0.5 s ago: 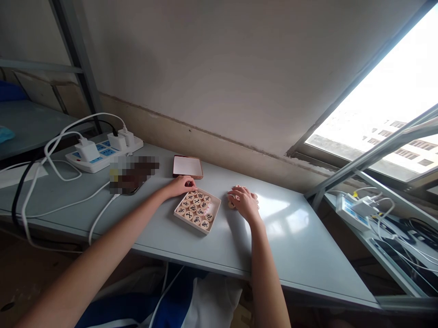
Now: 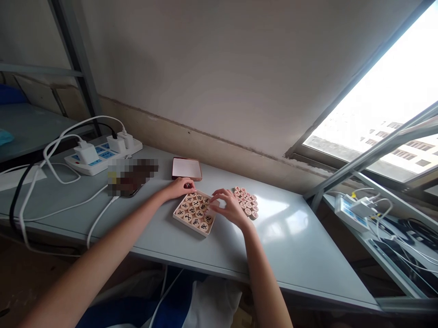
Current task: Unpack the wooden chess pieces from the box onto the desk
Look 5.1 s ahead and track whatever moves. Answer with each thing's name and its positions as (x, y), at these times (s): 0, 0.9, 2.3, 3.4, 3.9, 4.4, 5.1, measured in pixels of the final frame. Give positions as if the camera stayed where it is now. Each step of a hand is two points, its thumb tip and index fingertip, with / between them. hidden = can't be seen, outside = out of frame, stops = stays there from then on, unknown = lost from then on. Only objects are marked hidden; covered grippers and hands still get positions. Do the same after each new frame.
round wooden chess piece: (203, 226) (203, 226) (205, 226) (230, 188) hidden hidden hidden
right hand: (211, 206)/(211, 203) (213, 207)/(212, 204) (205, 225)/(203, 223) (233, 185)/(233, 187) (222, 195)/(223, 187) (225, 192)/(226, 185) (204, 219)/(202, 213)

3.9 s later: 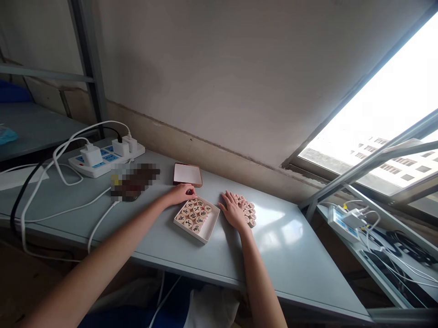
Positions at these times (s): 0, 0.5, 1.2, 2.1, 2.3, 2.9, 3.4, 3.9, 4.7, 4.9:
round wooden chess piece: hidden hidden hidden (207, 209) (208, 208) (223, 204) (225, 208) hidden hidden hidden
round wooden chess piece: hidden hidden hidden hidden hidden hidden hidden (203, 211) (225, 203) (225, 204)
right hand: (221, 201)/(222, 194) (224, 199)/(225, 192) (204, 225)/(202, 219) (211, 215)/(204, 207) (211, 211)/(205, 204) (224, 203)/(226, 202) (221, 208)/(221, 202) (205, 218)/(201, 206) (225, 200)/(224, 198) (226, 201)/(224, 200)

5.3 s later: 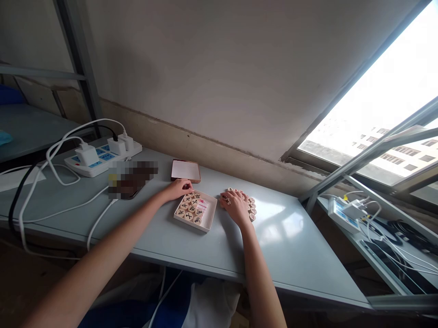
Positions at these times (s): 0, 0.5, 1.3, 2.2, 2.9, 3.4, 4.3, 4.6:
round wooden chess piece: hidden hidden hidden hidden (193, 220) (205, 201) (223, 191) hidden
right hand: (221, 198)/(221, 197) (213, 200)/(210, 196) (221, 191)/(221, 186) (226, 192)/(223, 194) (197, 224)/(190, 220) (206, 205)/(202, 199) (225, 189)/(222, 187) (228, 189)/(225, 189)

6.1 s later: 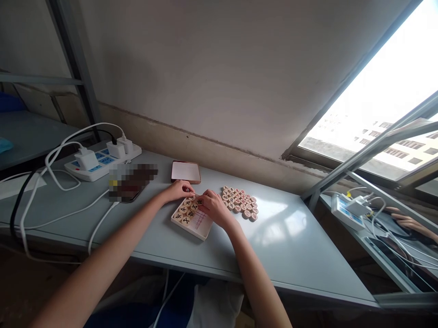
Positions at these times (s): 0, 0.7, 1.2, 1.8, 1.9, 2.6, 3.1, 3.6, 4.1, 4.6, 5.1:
round wooden chess piece: (199, 202) (219, 200) (219, 202) hidden hidden hidden hidden hidden hidden hidden hidden
round wooden chess piece: hidden hidden hidden hidden hidden (204, 201) (219, 198) (219, 200) hidden hidden hidden
round wooden chess piece: hidden hidden hidden hidden hidden hidden hidden hidden hidden (191, 211) (221, 191)
right hand: (199, 205)/(195, 199) (218, 202)/(219, 198) (218, 203)/(220, 199) (215, 202)/(212, 197) (207, 209)/(204, 203) (205, 204)/(206, 199) (221, 195)/(221, 194) (223, 194)/(220, 195) (194, 222)/(189, 214) (192, 215)/(190, 210) (222, 188)/(221, 187)

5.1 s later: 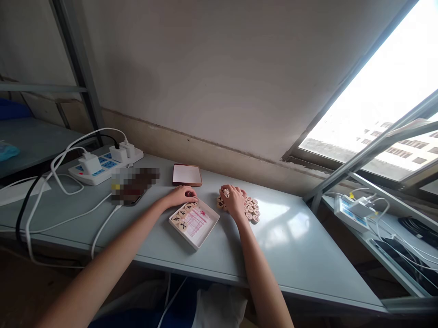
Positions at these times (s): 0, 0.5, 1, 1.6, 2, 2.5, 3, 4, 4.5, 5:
round wooden chess piece: hidden hidden hidden (202, 201) (223, 189) hidden hidden hidden hidden hidden
round wooden chess piece: hidden hidden hidden hidden hidden hidden hidden (199, 204) (211, 201) (213, 203)
right hand: (223, 191)/(222, 190) (222, 194)/(219, 194) (192, 223)/(186, 217) (203, 203)/(202, 198) (222, 187)/(222, 186) (222, 190)/(221, 191) (216, 193)/(213, 191) (199, 207)/(199, 203) (210, 203)/(209, 202) (210, 204)/(206, 199)

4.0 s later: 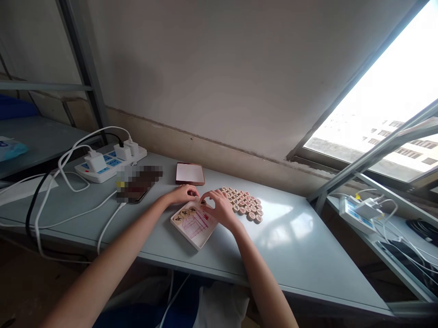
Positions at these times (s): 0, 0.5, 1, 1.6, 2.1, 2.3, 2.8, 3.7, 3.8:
round wooden chess piece: (203, 202) (214, 200) (217, 201) hidden hidden hidden hidden hidden hidden
round wooden chess piece: hidden (189, 211) (189, 211) (189, 211) (189, 212) (193, 210) (218, 196) stops
right hand: (202, 206)/(202, 201) (213, 202)/(212, 201) (214, 203)/(209, 197) (193, 216)/(195, 213) (191, 219)/(187, 213) (195, 215)/(191, 208) (220, 194)/(217, 192) stops

